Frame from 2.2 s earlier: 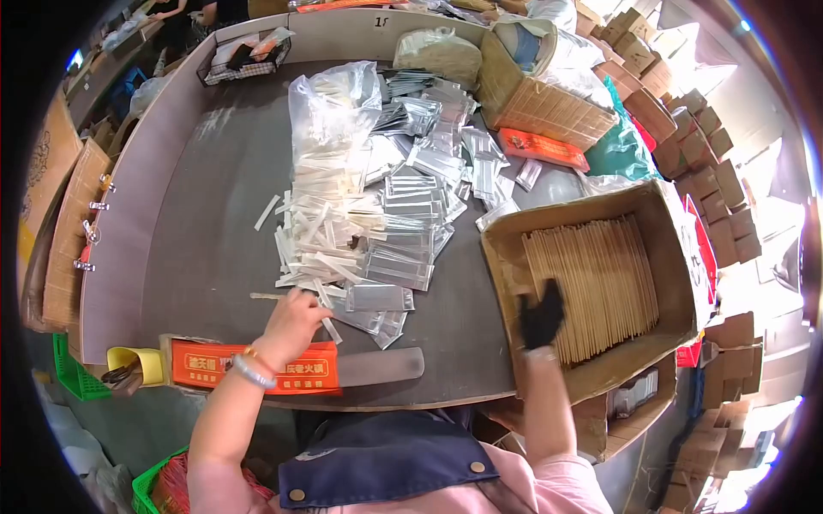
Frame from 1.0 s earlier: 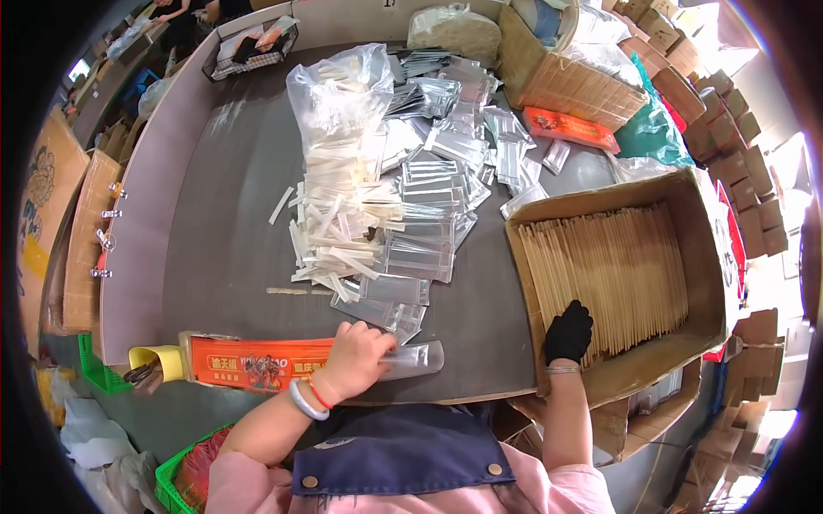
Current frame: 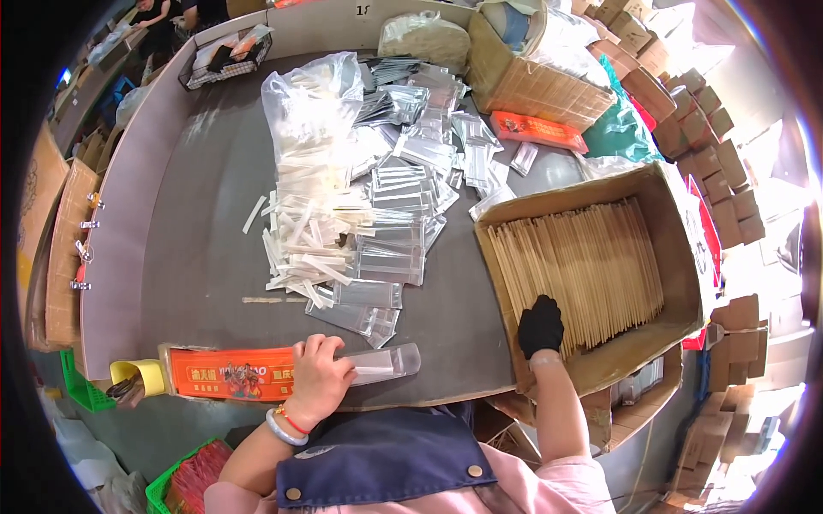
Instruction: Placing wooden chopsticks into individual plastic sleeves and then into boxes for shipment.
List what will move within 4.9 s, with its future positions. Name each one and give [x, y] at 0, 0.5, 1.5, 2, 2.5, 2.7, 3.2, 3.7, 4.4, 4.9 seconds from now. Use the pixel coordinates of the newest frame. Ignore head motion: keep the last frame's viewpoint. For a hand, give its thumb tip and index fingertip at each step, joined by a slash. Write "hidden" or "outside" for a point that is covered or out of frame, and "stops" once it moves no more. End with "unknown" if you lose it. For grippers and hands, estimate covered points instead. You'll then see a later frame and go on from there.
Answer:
flat metal guide blade: [390, 362] [390, 362] [390, 362] [370, 345] [353, 367] [345, 360] [378, 351] stops
orange chopstick sleeve: [251, 374] [249, 373] [256, 373] [191, 292] [194, 272] stops
orange chopstick sleeve: hidden hidden hidden [251, 373] [251, 373] [251, 373] [251, 373] [251, 373] [253, 371] [271, 373]
clear packet with wrapped toothpick: hidden hidden hidden hidden hidden hidden hidden [390, 269] [377, 364] hidden
left hand: [354, 375]/[349, 370] [351, 376]/[349, 369] [345, 371]/[346, 338] [299, 355]/[283, 334] [337, 371]/[299, 330] [324, 342]/[313, 309] [321, 305]/[320, 298] [384, 282]/[384, 270] [351, 381]/[348, 350] [357, 387]/[353, 344]
right hand: [526, 311]/[536, 307] [513, 322]/[514, 308] [356, 374]/[361, 347] [422, 371]/[431, 331] [371, 393]/[372, 352] [384, 362]/[391, 326] [523, 330]/[534, 326] [520, 333]/[530, 329] [462, 360]/[454, 345] [427, 352]/[432, 338]

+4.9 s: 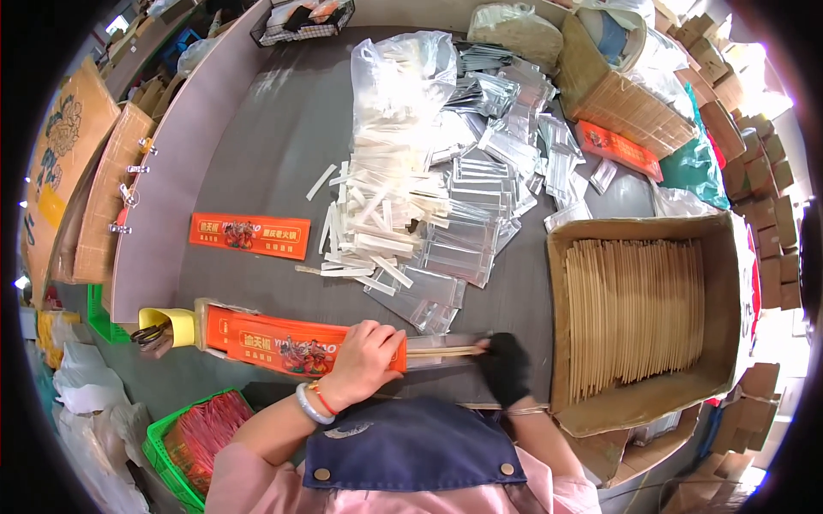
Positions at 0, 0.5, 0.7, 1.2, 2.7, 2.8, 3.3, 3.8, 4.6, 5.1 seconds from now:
flat metal guide blade: [440, 351] [442, 329] [430, 349] [418, 360] [444, 358] [444, 358] [444, 358] [427, 341] [399, 359] [434, 358]
orange chopstick sleeve: [312, 347] [270, 286] [238, 259] [238, 259] [238, 259] [238, 259] [238, 259] [238, 259] hidden hidden
orange chopstick sleeve: hidden [290, 342] [290, 342] [290, 342] [297, 346] [294, 347] [308, 346] [284, 311] [238, 254] [238, 254]
pair of wooden chopsticks: hidden hidden hidden hidden [513, 320] [471, 343] [433, 346] hidden hidden hidden
left hand: [397, 376]/[403, 333] [338, 326]/[345, 310] [380, 362]/[352, 316] [376, 349]/[359, 305] [403, 370]/[403, 357] [398, 372]/[398, 357] [388, 376]/[394, 334] [367, 346]/[374, 337] [369, 336]/[357, 294] [411, 298]/[412, 291]
right hand: [472, 353]/[481, 340] [466, 365]/[484, 329] [461, 376]/[479, 338] [396, 380]/[403, 335] [561, 354]/[559, 346] [531, 361]/[526, 355] [477, 348]/[482, 346] [450, 372]/[463, 334] [401, 377]/[409, 331] [570, 349]/[581, 349]

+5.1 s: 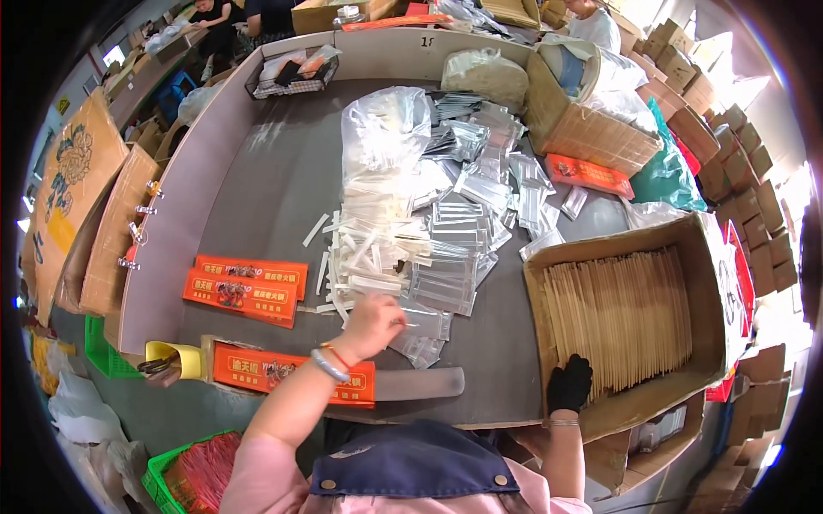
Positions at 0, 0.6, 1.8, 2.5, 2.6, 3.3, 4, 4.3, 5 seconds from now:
orange chopstick sleeve: [293, 374] [302, 374] [310, 379] [236, 322] stops
orange chopstick sleeve: hidden hidden hidden [292, 377] [292, 377] [292, 377] [292, 377] [295, 378] [315, 379]
pair of wooden chopsticks: hidden hidden hidden hidden hidden hidden [513, 329] [440, 392] [431, 390]
clear packet with wrapped toothpick: [418, 321] [422, 384] hidden hidden hidden hidden hidden hidden hidden
clear packet with wrapped toothpick: hidden hidden hidden hidden hidden hidden [419, 350] [418, 383] hidden
left hand: [401, 333]/[402, 326] [406, 394]/[409, 375] [395, 394]/[403, 360] [377, 387]/[348, 349] [377, 388]/[347, 348] [375, 340]/[374, 331] [409, 376]/[405, 363] [385, 400]/[384, 366] [398, 402]/[401, 362]
right hand: [558, 368]/[569, 367] [561, 369]/[568, 363] [411, 384]/[423, 364] [447, 402]/[459, 366] [446, 404]/[457, 368] [558, 366]/[570, 362] [553, 367]/[552, 356] [495, 395]/[488, 382] [439, 383]/[448, 370]

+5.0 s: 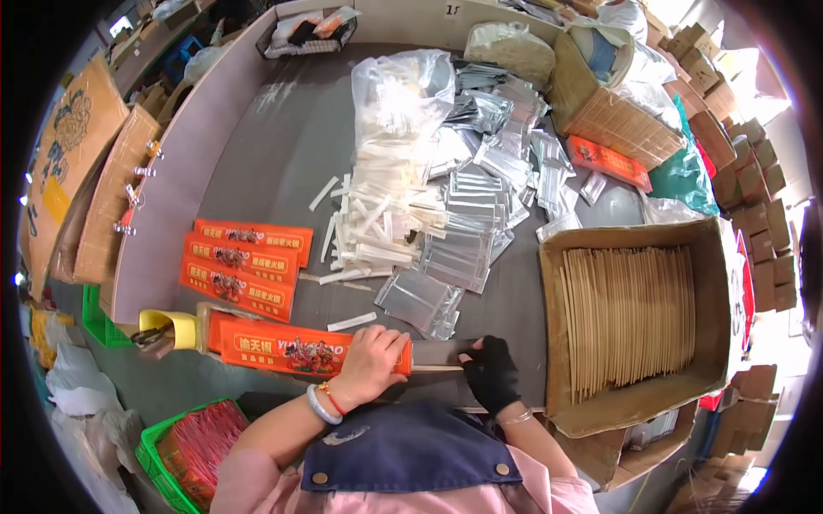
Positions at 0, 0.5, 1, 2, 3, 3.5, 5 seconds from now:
flat metal guide blade: [440, 353] [440, 353] [455, 338] [432, 363] stops
orange chopstick sleeve: [315, 351] [318, 338] [265, 261] [250, 236] stops
orange chopstick sleeve: hidden [268, 358] [268, 358] [268, 358] [301, 354] [310, 352] [239, 266]
left hand: [400, 379]/[407, 338] [398, 369]/[421, 337] [338, 312]/[341, 298] [353, 318]/[351, 313] [385, 385]/[388, 347] [396, 379]/[406, 338] [383, 364]/[348, 316]
right hand: [444, 361]/[455, 349] [413, 372]/[426, 352] [471, 374]/[489, 341] [566, 357]/[577, 353] [483, 374]/[480, 365] [430, 365]/[440, 352] [459, 391]/[476, 354]

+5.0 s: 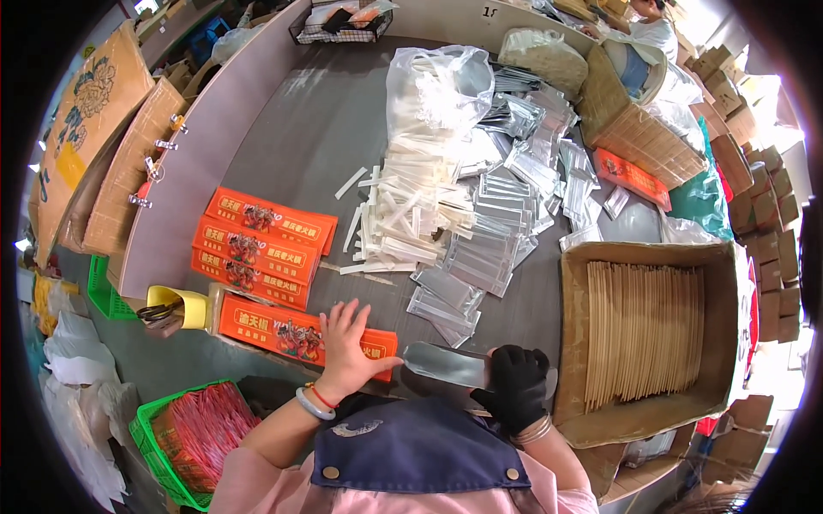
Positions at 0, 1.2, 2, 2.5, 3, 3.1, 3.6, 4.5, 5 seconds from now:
flat metal guide blade: [449, 366] [489, 359] [489, 359] [489, 359] [489, 359] [489, 359] [489, 359] [430, 372] [441, 368]
orange chopstick sleeve: [306, 337] [306, 337] [306, 337] [306, 337] [309, 337] [308, 338] [329, 342] [249, 270] [249, 270]
pair of wooden chopsticks: hidden hidden [635, 330] [606, 318] [466, 363] [455, 367] hidden hidden hidden
clear packet with wrapped toothpick: hidden hidden [475, 269] [474, 279] [433, 364] [433, 364] hidden hidden hidden
left hand: [397, 360]/[366, 309] [385, 299]/[380, 297] [464, 274]/[465, 271] [459, 283]/[463, 274] [400, 374]/[400, 340] [394, 381]/[397, 341] [418, 369]/[433, 340] [395, 361]/[368, 312] [399, 303]/[396, 300]
right hand: [472, 393]/[491, 357] [577, 366]/[586, 364] [591, 356]/[586, 355] [578, 354]/[576, 349] [519, 383]/[518, 366] [507, 383]/[504, 368] [424, 378]/[438, 345] [437, 395]/[448, 358] [573, 361]/[587, 361]

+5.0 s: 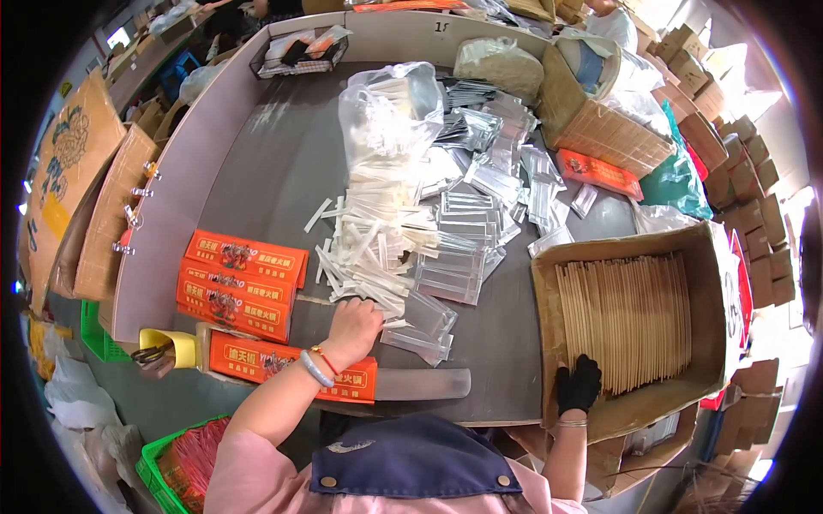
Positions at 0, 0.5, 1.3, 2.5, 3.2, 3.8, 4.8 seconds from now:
orange chopstick sleeve: [292, 368] [292, 368] [306, 371] [237, 270] stops
orange chopstick sleeve: hidden hidden hidden [291, 368] [291, 368] [291, 368] [311, 372]
small stack of clear packets: hidden hidden [418, 332] [418, 332] [443, 317] [455, 321] [455, 321]
left hand: [378, 327]/[375, 324] [434, 296]/[436, 284] [393, 408]/[398, 369] [377, 382]/[346, 337] [376, 333]/[370, 329] [434, 324]/[436, 308] [392, 398]/[396, 360]
right hand: [558, 364]/[573, 362] [561, 376]/[569, 370] [454, 395]/[451, 380] [446, 407]/[457, 370] [466, 341]/[467, 315] [556, 369]/[566, 368] [454, 376]/[461, 368]

